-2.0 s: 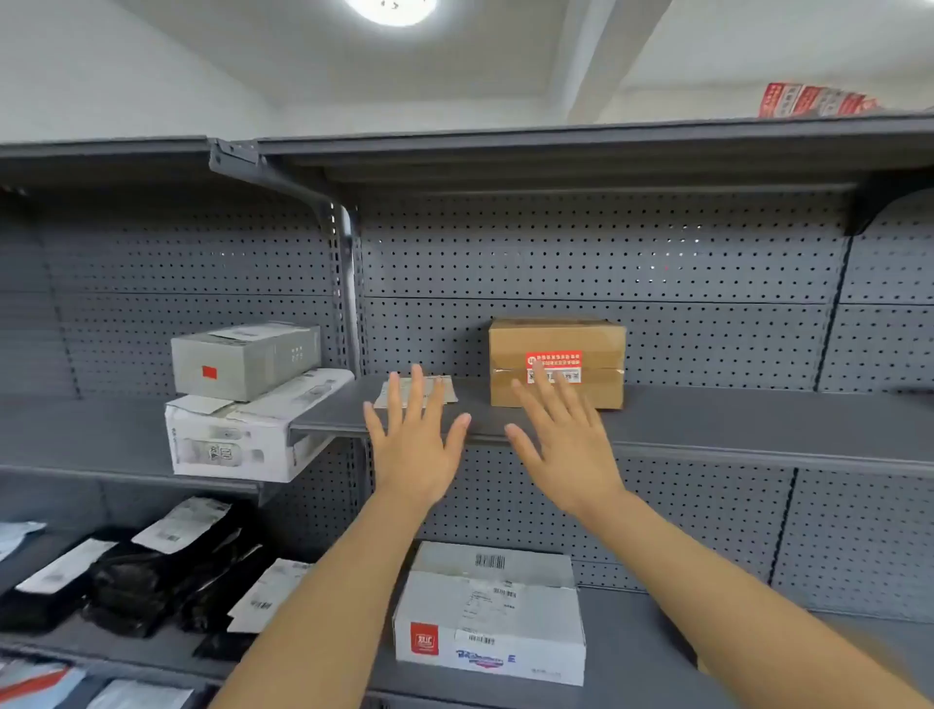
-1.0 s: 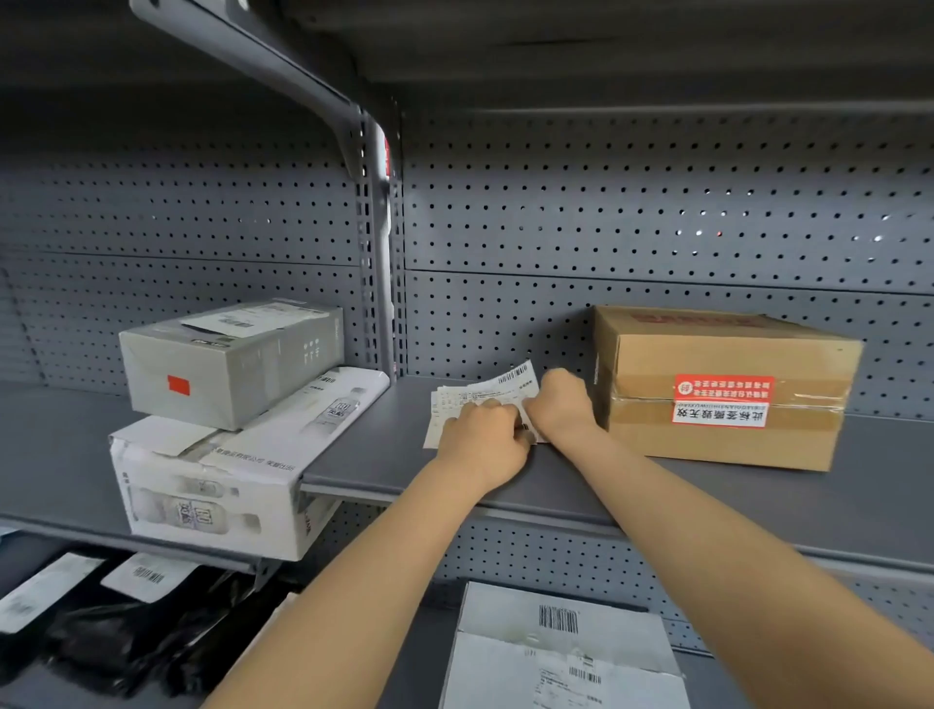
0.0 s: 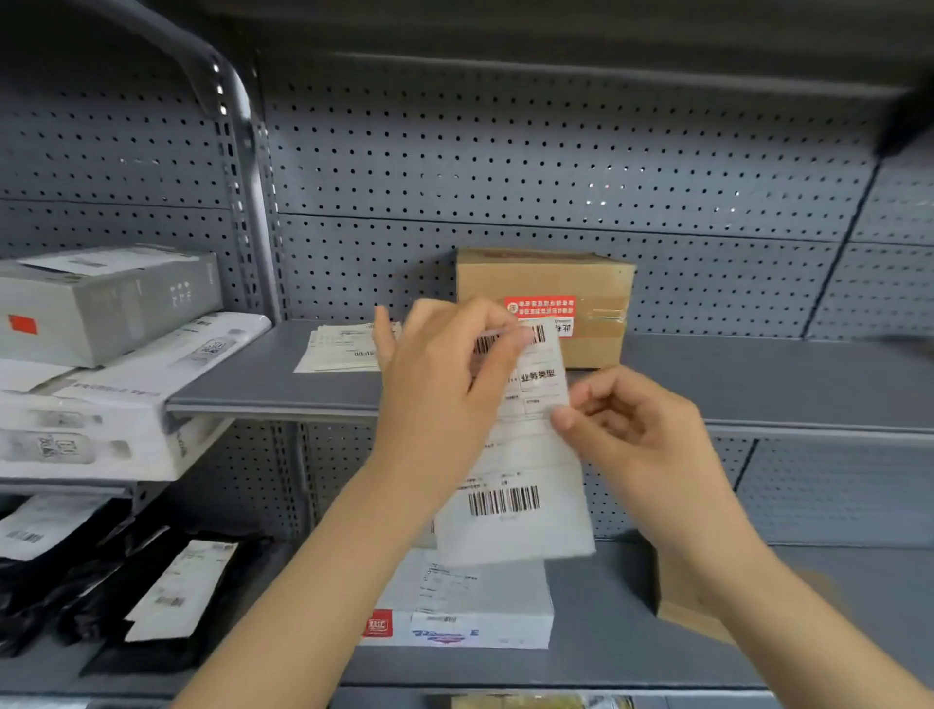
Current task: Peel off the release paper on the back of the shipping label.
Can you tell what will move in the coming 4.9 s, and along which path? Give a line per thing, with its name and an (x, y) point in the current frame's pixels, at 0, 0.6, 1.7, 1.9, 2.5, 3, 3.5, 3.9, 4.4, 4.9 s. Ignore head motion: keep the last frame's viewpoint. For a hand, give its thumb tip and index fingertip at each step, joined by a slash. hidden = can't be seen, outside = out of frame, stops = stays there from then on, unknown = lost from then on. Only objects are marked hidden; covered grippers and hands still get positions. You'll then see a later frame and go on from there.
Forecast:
white printed shipping label: (511, 443) (610, 639) (673, 688) (664, 672) (666, 617) (636, 568) (601, 534) (581, 522) (543, 491) (517, 498)
translucent white release paper: hidden hidden hidden hidden hidden (674, 538) (666, 546) (669, 537) (684, 528) (693, 543)
left hand: (532, 326)/(525, 348) (690, 494)/(652, 500) (684, 577)/(679, 569) (681, 586)/(685, 579) (657, 559)/(677, 575) (601, 521)/(620, 531) (563, 516)/(581, 517) (531, 510)/(552, 512) (475, 494)/(493, 486) (441, 490)/(456, 481)
right hand: (545, 411)/(555, 413) (700, 499)/(702, 527) (684, 565)/(671, 589) (680, 568)/(673, 597) (684, 568)/(672, 591) (685, 548)/(678, 572) (714, 560)/(716, 578) (744, 563)/(747, 584) (788, 559)/(788, 572) (837, 564)/(840, 579)

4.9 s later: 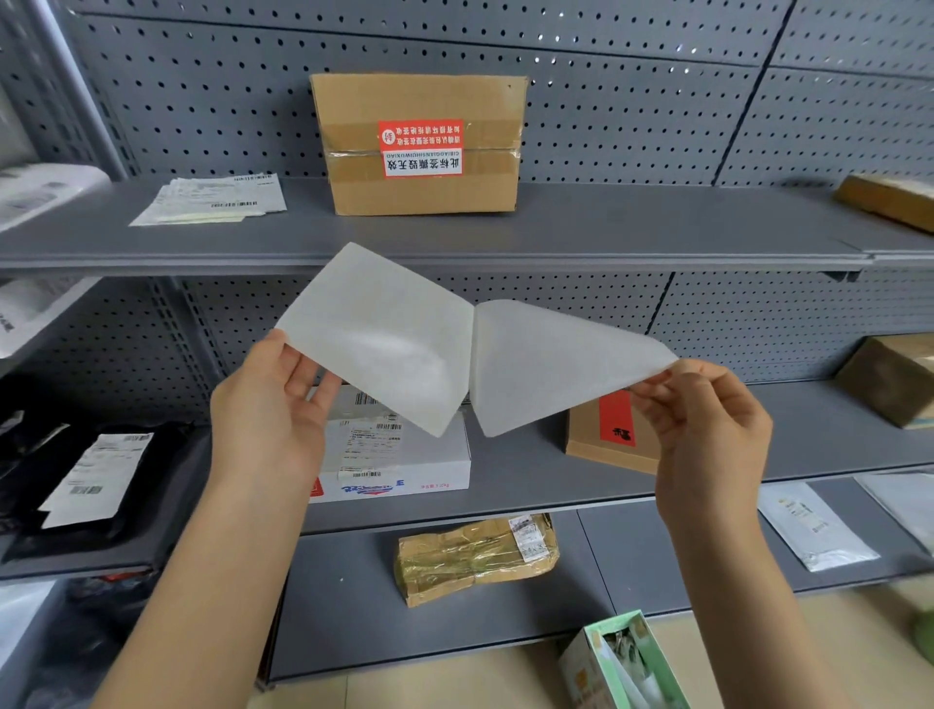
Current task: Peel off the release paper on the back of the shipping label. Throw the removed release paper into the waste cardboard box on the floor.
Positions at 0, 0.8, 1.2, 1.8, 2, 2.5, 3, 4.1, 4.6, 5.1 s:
white printed shipping label: (382, 336) (505, 393) (670, 450) (696, 560) (672, 581) (638, 607) (611, 617) (697, 590) (770, 527) (790, 452)
translucent white release paper: (555, 363) (787, 470) (893, 547) (797, 689) outside outside (630, 655) hidden hidden hidden
left hand: (293, 331)/(307, 319) (480, 355)/(487, 349) (644, 420)/(661, 416) (677, 516)/(687, 523) (662, 549)/(668, 555) (632, 583)/(636, 588) (608, 595)/(610, 594) (666, 564)/(678, 546) (729, 501)/(728, 497) (742, 425)/(736, 422)
right hand: (676, 365)/(672, 374) (886, 497)/(889, 500) outside outside outside outside (645, 682)/(639, 679) (730, 607)/(728, 612) (819, 549)/(827, 564) (849, 461)/(858, 479)

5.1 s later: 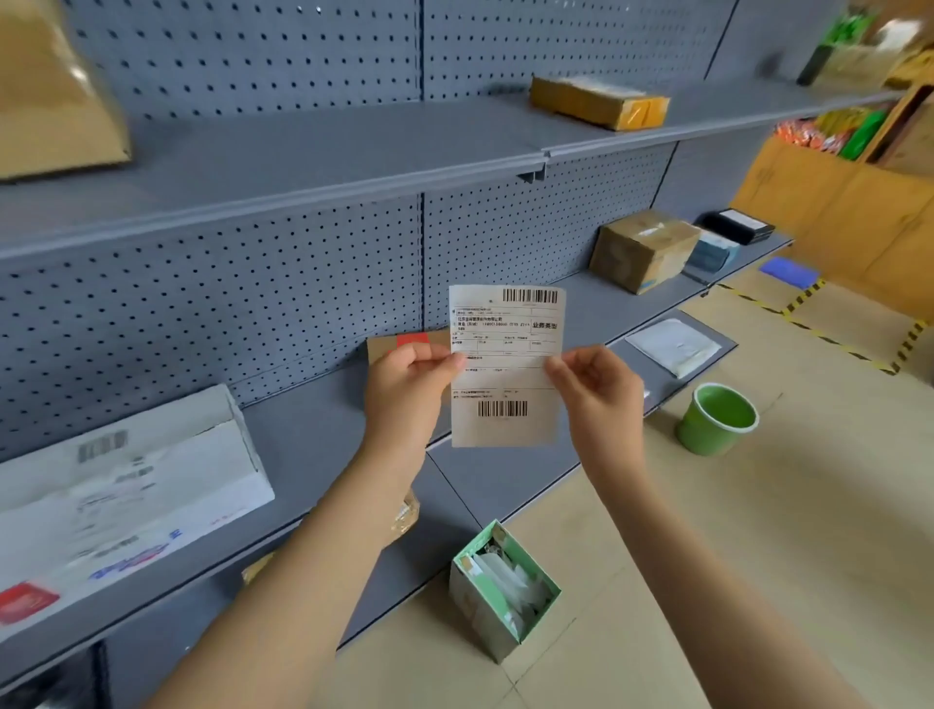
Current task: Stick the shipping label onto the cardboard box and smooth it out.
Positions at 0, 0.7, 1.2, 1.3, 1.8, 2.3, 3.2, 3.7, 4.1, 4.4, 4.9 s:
white printed shipping label: (505, 365) (313, 265) outside outside outside outside outside outside outside outside outside
left hand: (460, 353)/(457, 352) (237, 256)/(234, 250) outside outside outside outside outside outside outside outside outside
right hand: (551, 357)/(557, 371) (377, 240)/(380, 252) (82, 96)/(104, 115) (20, 61)/(45, 83) outside outside outside outside outside outside outside

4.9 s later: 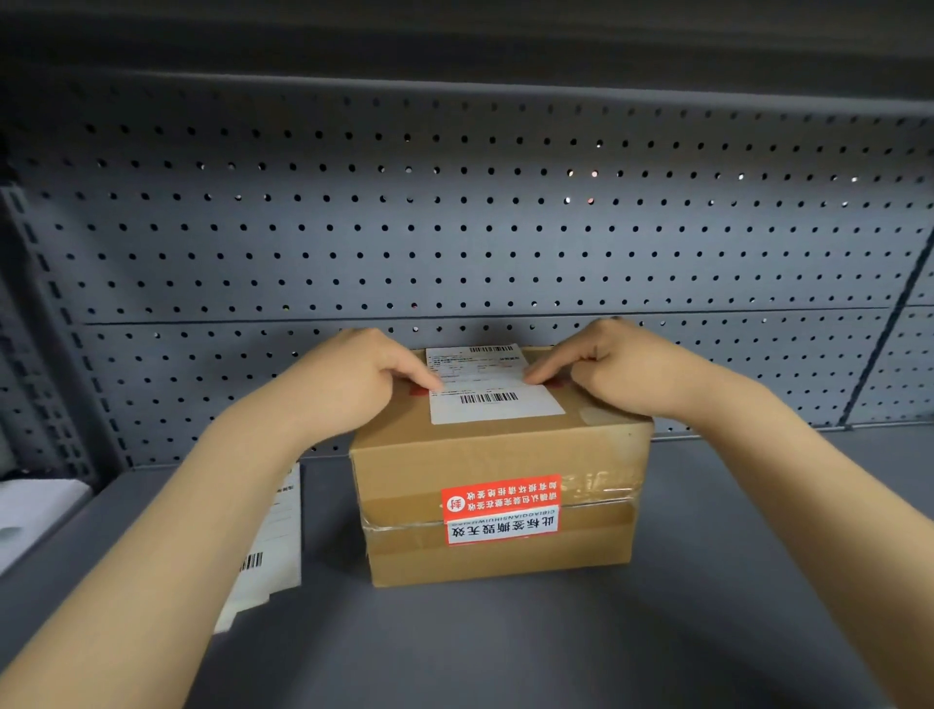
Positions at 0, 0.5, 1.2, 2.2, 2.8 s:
left hand: (372, 362)/(446, 381) (366, 344)/(435, 349) (401, 349)/(459, 342) (387, 385)/(477, 394) (360, 409)/(465, 411)
right hand: (580, 364)/(522, 380) (570, 349)/(516, 360) (539, 344)/(489, 354) (586, 396)/(512, 410) (608, 408)/(528, 416)

